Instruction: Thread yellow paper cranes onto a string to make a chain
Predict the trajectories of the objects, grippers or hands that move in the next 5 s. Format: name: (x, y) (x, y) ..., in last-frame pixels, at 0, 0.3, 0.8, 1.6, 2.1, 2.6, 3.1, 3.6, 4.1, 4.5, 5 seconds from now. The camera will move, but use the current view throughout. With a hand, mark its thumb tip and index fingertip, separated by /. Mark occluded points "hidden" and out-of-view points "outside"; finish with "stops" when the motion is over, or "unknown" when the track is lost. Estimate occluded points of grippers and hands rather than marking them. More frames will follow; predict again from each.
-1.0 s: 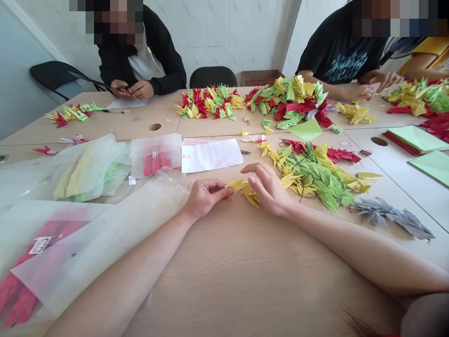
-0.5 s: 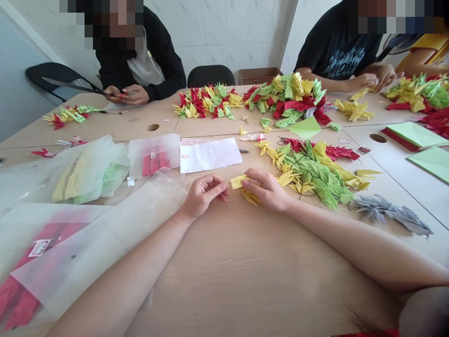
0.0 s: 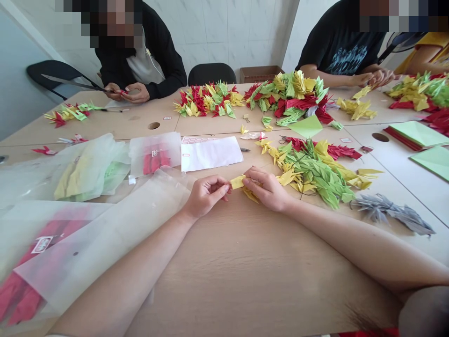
left hand: (232, 187)/(231, 191) (227, 185)/(226, 190) (233, 189)/(230, 184) (231, 190)/(237, 185) (236, 190)/(232, 189) (231, 183)/(225, 181) (226, 177)/(223, 175) (225, 176)/(222, 174) (227, 178)/(224, 178) (235, 187)/(232, 188) (237, 189)/(238, 192)
right hand: (244, 179)/(252, 189) (244, 179)/(248, 187) (247, 185)/(244, 188) (243, 188)/(244, 186) (239, 192)/(236, 186) (245, 185)/(243, 183) (248, 180)/(240, 178) (251, 176)/(243, 175) (247, 178)/(241, 173) (243, 184)/(243, 190) (237, 187)/(240, 185)

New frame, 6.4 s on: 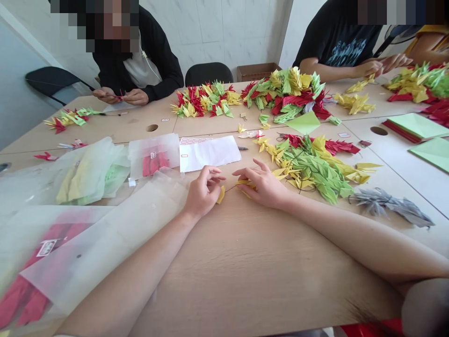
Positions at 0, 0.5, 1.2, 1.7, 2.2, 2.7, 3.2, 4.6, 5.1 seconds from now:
string of yellow paper cranes: (246, 187) (245, 192) (233, 181) (233, 177) (238, 171) (237, 184) (256, 180) (233, 190) (233, 186)
left hand: (222, 185)/(224, 177) (235, 189)/(233, 186) (226, 178)/(224, 181) (226, 178)/(222, 180) (215, 172)/(211, 174) (227, 180)/(223, 180) (224, 176)/(222, 179) (236, 190)/(233, 191) (234, 187)/(230, 189)
right hand: (241, 185)/(234, 177) (249, 172)/(242, 172) (238, 189)/(232, 186) (241, 182)/(239, 176) (264, 171)/(260, 172) (237, 194)/(233, 177) (252, 185)/(249, 173) (239, 190)/(233, 190) (239, 186)/(240, 185)

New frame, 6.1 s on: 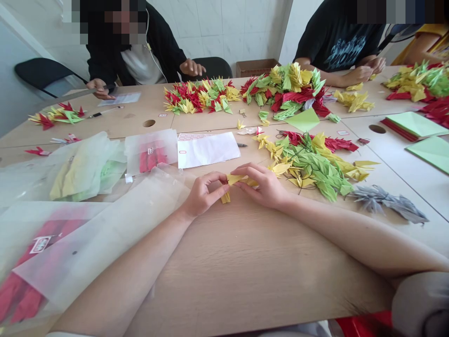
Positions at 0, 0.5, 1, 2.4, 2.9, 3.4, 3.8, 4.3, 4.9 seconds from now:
right hand: (238, 184)/(232, 176) (241, 182)/(234, 183) (234, 190)/(230, 178) (239, 185)/(234, 185) (240, 183)/(237, 177) (248, 175)/(238, 175) (246, 176)/(240, 177) (240, 182)/(238, 181) (235, 182)/(237, 179)

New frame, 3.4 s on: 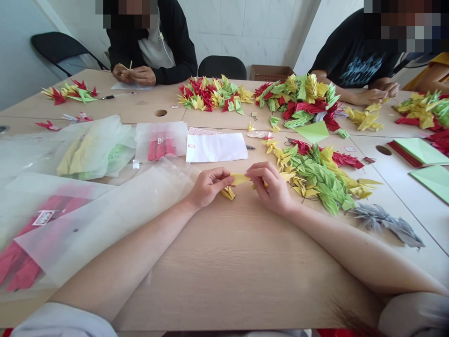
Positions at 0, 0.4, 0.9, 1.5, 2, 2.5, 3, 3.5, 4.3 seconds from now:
left hand: (237, 179)/(233, 185) (236, 178)/(234, 183) (236, 179)/(237, 177) (240, 185)/(245, 181) (241, 182)/(238, 175) (237, 179)/(237, 174) (242, 185)/(240, 174) (240, 181)/(240, 183) (237, 180)/(234, 182)
right hand: (256, 177)/(247, 176) (254, 177)/(248, 178) (248, 183)/(245, 181) (242, 182)/(244, 180) (246, 183)/(244, 184) (242, 186)/(239, 175) (246, 179)/(244, 180) (247, 179)/(243, 176) (258, 179)/(255, 168)

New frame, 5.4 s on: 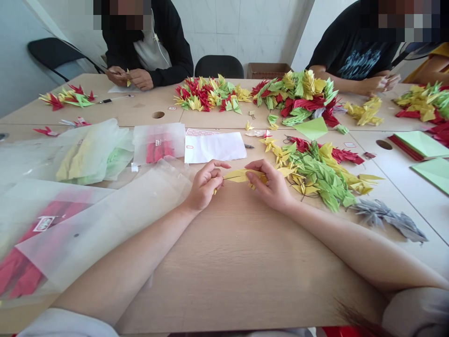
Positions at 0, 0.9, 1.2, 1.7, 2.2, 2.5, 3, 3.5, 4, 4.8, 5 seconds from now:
string of yellow paper cranes: (241, 177) (242, 186) (243, 186) (242, 186) (244, 195) (244, 196) (244, 197) (243, 196) (242, 198) (245, 191) (243, 192)
left hand: (224, 178)/(229, 169) (237, 186)/(237, 190) (239, 185)/(240, 185) (240, 186)/(237, 188) (241, 193)/(235, 198) (240, 192)/(236, 198) (241, 192)/(236, 198) (240, 191)/(235, 198) (240, 191)/(235, 198) (244, 190)/(241, 189) (242, 188)/(241, 191)
right hand: (249, 175)/(247, 170) (241, 182)/(242, 182) (241, 181)/(243, 182) (244, 183)/(243, 186) (242, 188)/(248, 197) (242, 189)/(248, 197) (240, 191)/(247, 198) (241, 189)/(245, 199) (240, 192)/(244, 199) (244, 184)/(241, 186) (244, 184)/(241, 188)

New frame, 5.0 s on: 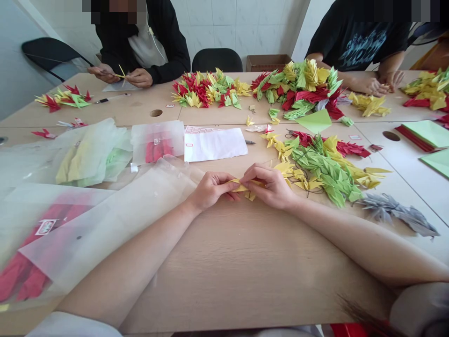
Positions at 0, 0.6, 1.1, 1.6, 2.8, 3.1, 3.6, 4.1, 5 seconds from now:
left hand: (244, 185)/(243, 188) (245, 187)/(241, 189) (244, 189)/(244, 191) (243, 190)/(243, 193) (236, 178)/(239, 186) (244, 187)/(241, 190) (242, 186)/(241, 189) (243, 183)/(239, 185) (241, 181)/(237, 187)

